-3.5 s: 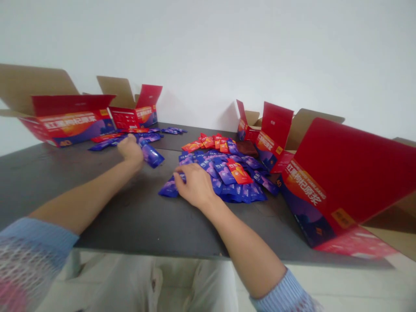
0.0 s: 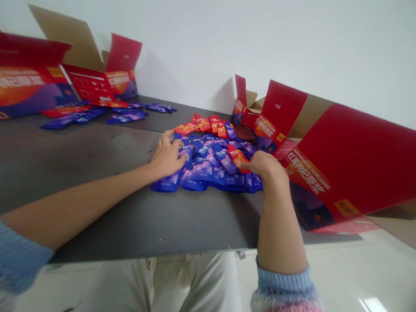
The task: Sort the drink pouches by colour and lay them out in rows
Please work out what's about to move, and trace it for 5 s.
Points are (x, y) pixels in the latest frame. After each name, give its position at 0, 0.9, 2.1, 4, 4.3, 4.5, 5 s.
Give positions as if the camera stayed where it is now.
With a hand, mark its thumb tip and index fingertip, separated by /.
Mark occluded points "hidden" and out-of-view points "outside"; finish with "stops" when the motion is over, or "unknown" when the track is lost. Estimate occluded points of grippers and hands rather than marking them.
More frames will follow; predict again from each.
red drink pouch: hidden (203, 153) (221, 140) (227, 131) stops
purple drink pouch: (231, 132) (231, 132) hidden hidden hidden (240, 154) (224, 156)
left hand: (186, 154)/(183, 144) (186, 150)/(190, 148) (151, 133)/(158, 137) (163, 139)/(163, 143) (162, 139)/(165, 144) (160, 138)/(164, 143) (63, 124)/(42, 121)

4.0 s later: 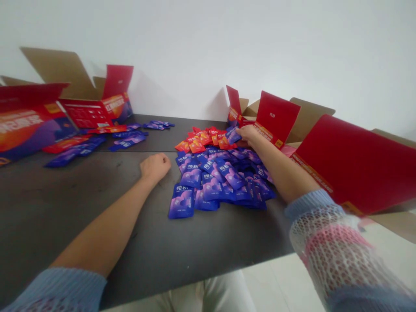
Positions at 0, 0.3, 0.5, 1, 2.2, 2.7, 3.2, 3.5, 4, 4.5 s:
purple drink pouch: hidden hidden (241, 164) (228, 170) hidden hidden hidden hidden hidden hidden
purple drink pouch: (64, 159) (64, 159) (64, 159) hidden (208, 163) (181, 149) (178, 156) (179, 173) (189, 161) (234, 165)
left hand: (166, 159)/(166, 162) (165, 160)/(168, 163) (164, 159)/(167, 162) (64, 159)/(43, 161) (215, 186)/(207, 174) (199, 171)/(192, 175) (183, 167)/(183, 178) (173, 157)/(167, 163) (164, 152)/(164, 159) (156, 167)/(156, 167)

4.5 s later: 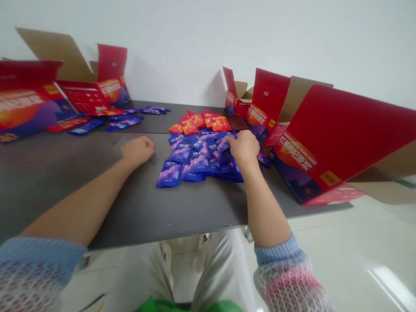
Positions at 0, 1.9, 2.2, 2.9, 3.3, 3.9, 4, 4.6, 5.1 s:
purple drink pouch: (88, 127) (99, 129) (122, 130) (184, 134) (179, 136) (176, 157) (176, 158) (195, 130) (226, 150)
left hand: (149, 146)/(149, 147) (91, 136)/(85, 131) unknown
right hand: (227, 138)/(233, 138) (156, 171)/(162, 175) (164, 162)/(168, 167) (182, 145)/(185, 151) (180, 144)/(194, 160) (175, 163)/(193, 170) (174, 164)/(192, 171) (199, 130)/(211, 148) (234, 138)/(244, 138)

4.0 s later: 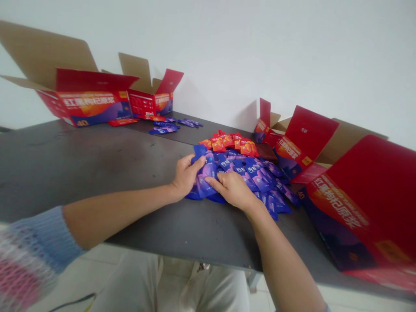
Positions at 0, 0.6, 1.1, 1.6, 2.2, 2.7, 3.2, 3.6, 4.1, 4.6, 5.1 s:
purple drink pouch: (205, 173) (231, 153) (253, 177) stops
red drink pouch: (122, 121) (122, 121) (122, 121) (122, 121) (122, 121) (134, 121) (136, 123) (138, 125) (140, 148) (153, 140) (216, 157)
left hand: (206, 156)/(201, 166) (183, 149)/(186, 149) (185, 154)/(188, 154) (151, 138)/(149, 137) (137, 127)/(128, 120) (138, 131)/(126, 123) unknown
right hand: (204, 180)/(217, 191) (237, 154)/(242, 173) (265, 168)/(276, 171) (196, 182)/(202, 194) (187, 194)/(198, 208) (190, 189)/(196, 199) (196, 185)/(201, 198) (189, 187)/(195, 199) (189, 186)/(194, 194) (185, 185)/(189, 192) (210, 162)/(221, 162)

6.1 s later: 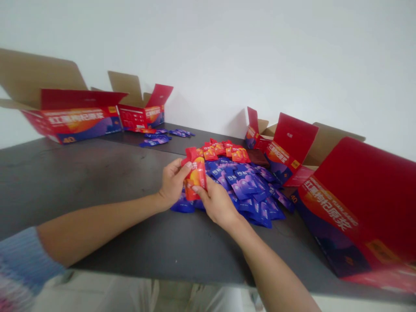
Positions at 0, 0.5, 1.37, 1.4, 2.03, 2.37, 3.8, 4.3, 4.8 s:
red drink pouch: (194, 174) (194, 183) (191, 188) (192, 186) (196, 181) (195, 174) (212, 155) stops
left hand: (194, 164)/(189, 171) (195, 163)/(191, 172) (185, 163)/(180, 171) (185, 163)/(180, 172) (194, 163)/(187, 164) (192, 158)/(187, 158) (216, 150)/(211, 147) (160, 134)/(143, 132) (157, 147)/(148, 142)
right hand: (195, 186)/(193, 182) (194, 191)/(194, 192) (193, 191)/(197, 197) (193, 191)/(197, 196) (196, 186)/(202, 194) (198, 178)/(200, 186) (182, 196)/(176, 193) (180, 200)/(173, 196) (179, 200)/(174, 196)

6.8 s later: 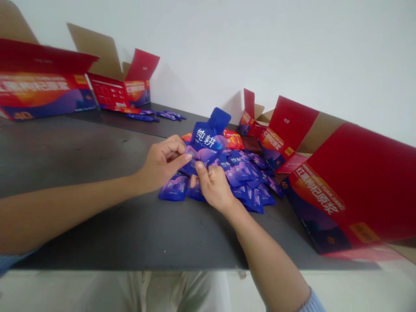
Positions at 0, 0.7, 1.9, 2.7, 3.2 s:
purple drink pouch: (205, 144) (193, 155) (225, 163) hidden hidden
left hand: (192, 156)/(185, 162) (187, 156)/(191, 158) (175, 149)/(177, 152) (143, 126)/(141, 128) (154, 123)/(146, 116)
right hand: (195, 159)/(191, 189) (183, 170)/(196, 190) (236, 157)/(238, 159) (224, 155)/(226, 147) (219, 160)/(217, 149)

